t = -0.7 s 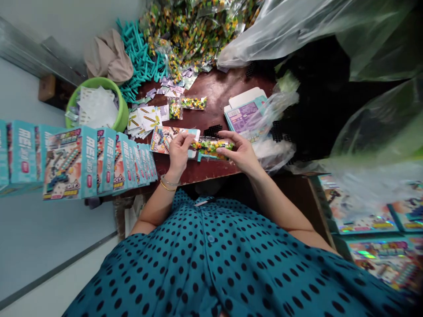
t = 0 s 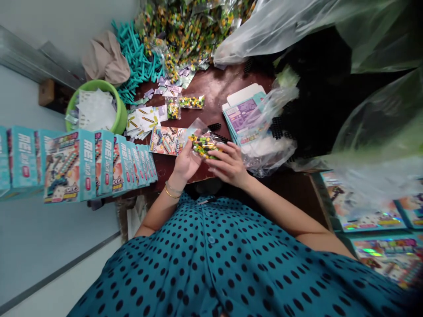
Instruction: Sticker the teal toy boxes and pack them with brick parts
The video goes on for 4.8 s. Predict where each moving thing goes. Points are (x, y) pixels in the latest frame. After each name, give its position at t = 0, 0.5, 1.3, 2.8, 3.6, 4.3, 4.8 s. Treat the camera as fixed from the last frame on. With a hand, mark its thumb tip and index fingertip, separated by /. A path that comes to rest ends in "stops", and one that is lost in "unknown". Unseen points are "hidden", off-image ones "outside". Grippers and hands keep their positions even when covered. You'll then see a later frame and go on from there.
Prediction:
teal toy box: (169, 141) (169, 141) (173, 140) hidden (166, 131) (169, 136) (160, 135)
long bag of colourful bricks: (204, 144) (209, 144) (235, 131) hidden (167, 129) (163, 138) hidden
black brick plate: (214, 127) (214, 127) (214, 127) (214, 127) (206, 133) (214, 142) (156, 146)
left hand: (190, 135)/(205, 130) (190, 138)/(201, 131) (197, 153)/(189, 138) unknown
right hand: (209, 169)/(207, 158) (220, 146)/(219, 144) (244, 134)/(244, 132) (183, 155)/(176, 154) (207, 136)/(207, 121) (215, 143)/(213, 129) (163, 151)/(156, 130)

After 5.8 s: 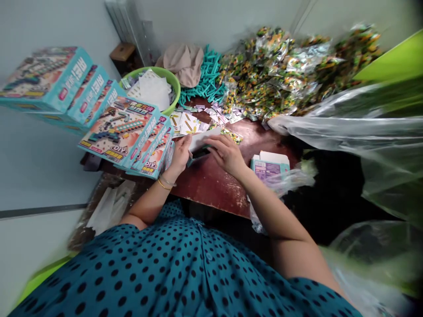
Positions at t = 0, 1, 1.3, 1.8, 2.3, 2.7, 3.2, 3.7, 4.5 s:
teal toy box: (202, 144) (208, 145) (206, 146) (206, 149) (206, 151) (206, 152) (161, 138) (104, 121) (98, 111)
left hand: (191, 133)/(199, 135) (205, 145)/(203, 140) (208, 142)/(201, 138) (199, 135)/(199, 134) (198, 138)/(205, 138) (206, 154)/(207, 145) (217, 195)/(218, 176) (193, 195)/(196, 189) (233, 194)/(233, 187)
right hand: (207, 149)/(200, 146) (217, 140)/(215, 129) (214, 145)/(214, 131) (218, 139)/(211, 134) (214, 143)/(207, 138) (217, 155)/(210, 147) unknown

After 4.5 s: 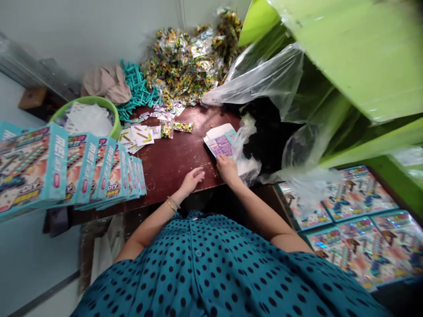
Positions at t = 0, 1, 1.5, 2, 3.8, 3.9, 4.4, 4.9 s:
teal toy box: (221, 144) (182, 185) (187, 191) (181, 198) (191, 161) (197, 158) (196, 160) (187, 166)
left hand: (206, 172)/(205, 168) (158, 165)/(165, 162) (173, 175)/(172, 175) (170, 183)/(171, 182) (179, 171)/(168, 158) (180, 175)/(174, 162) (194, 178)/(187, 162) unknown
right hand: (217, 164)/(214, 159) (188, 164)/(186, 169) (176, 167)/(178, 170) (178, 183)/(171, 184) (185, 171)/(182, 163) (187, 171)/(186, 169) (205, 163)/(213, 157) (196, 163)/(199, 151)

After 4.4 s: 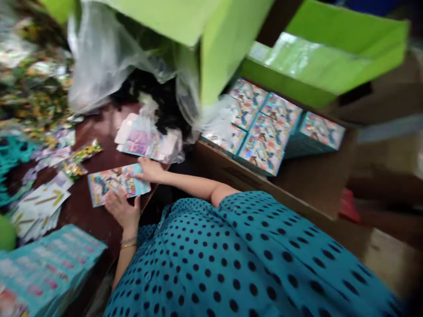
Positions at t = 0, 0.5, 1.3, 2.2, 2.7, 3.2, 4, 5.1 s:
teal toy box: (119, 183) (105, 198) (101, 212) (68, 221) (80, 225) (65, 222) (69, 216) (75, 209)
long bag of colourful bricks: (87, 152) (87, 152) (87, 152) (87, 152) (87, 152) (87, 152) (87, 152) (111, 195)
white instruction card: hidden hidden hidden outside (53, 202) (70, 189) hidden (101, 188)
right hand: (134, 175)/(139, 163) (121, 185)/(116, 172) (88, 165)/(82, 164) (9, 187)/(22, 194) (59, 209)/(61, 209) (46, 189)/(53, 189) (61, 182)/(53, 184) (132, 103)/(133, 99)

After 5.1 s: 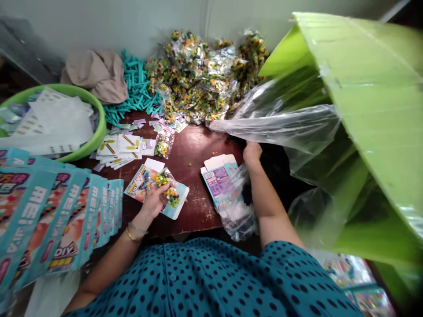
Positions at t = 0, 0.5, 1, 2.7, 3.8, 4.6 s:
teal toy box: (156, 188) (156, 188) (156, 188) hidden (156, 193) (176, 203)
long bag of colourful bricks: (167, 188) (165, 183) (163, 189) (201, 198) (163, 206) hidden
black brick plate: hidden (211, 152) (162, 182) (212, 194) (171, 204) hidden
left hand: (170, 183)/(170, 181) (167, 179)/(166, 180) (159, 180)/(157, 179) unknown
right hand: (247, 145)/(249, 142) (212, 158)/(210, 153) (157, 113)/(152, 111) (210, 211)/(208, 192) (172, 202)/(167, 196) (190, 196)/(193, 172)

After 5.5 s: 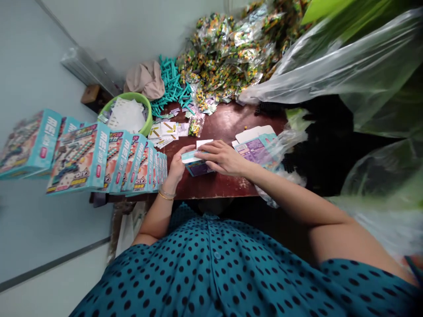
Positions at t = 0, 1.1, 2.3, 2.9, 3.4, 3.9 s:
teal toy box: (198, 162) (196, 161) (78, 177) (98, 200) (160, 209) (222, 151)
stack of teal toy boxes: (122, 162) (122, 162) (132, 176) (148, 184) (174, 197) (184, 163)
left hand: (194, 154)/(197, 148) (199, 209)/(203, 209) (120, 200)/(127, 194) (150, 198)/(157, 195) unknown
right hand: (205, 161)/(194, 157) (214, 157)/(203, 143) (16, 194)/(42, 169) (70, 204)/(64, 176) (140, 203)/(119, 158) (211, 140)/(212, 145)

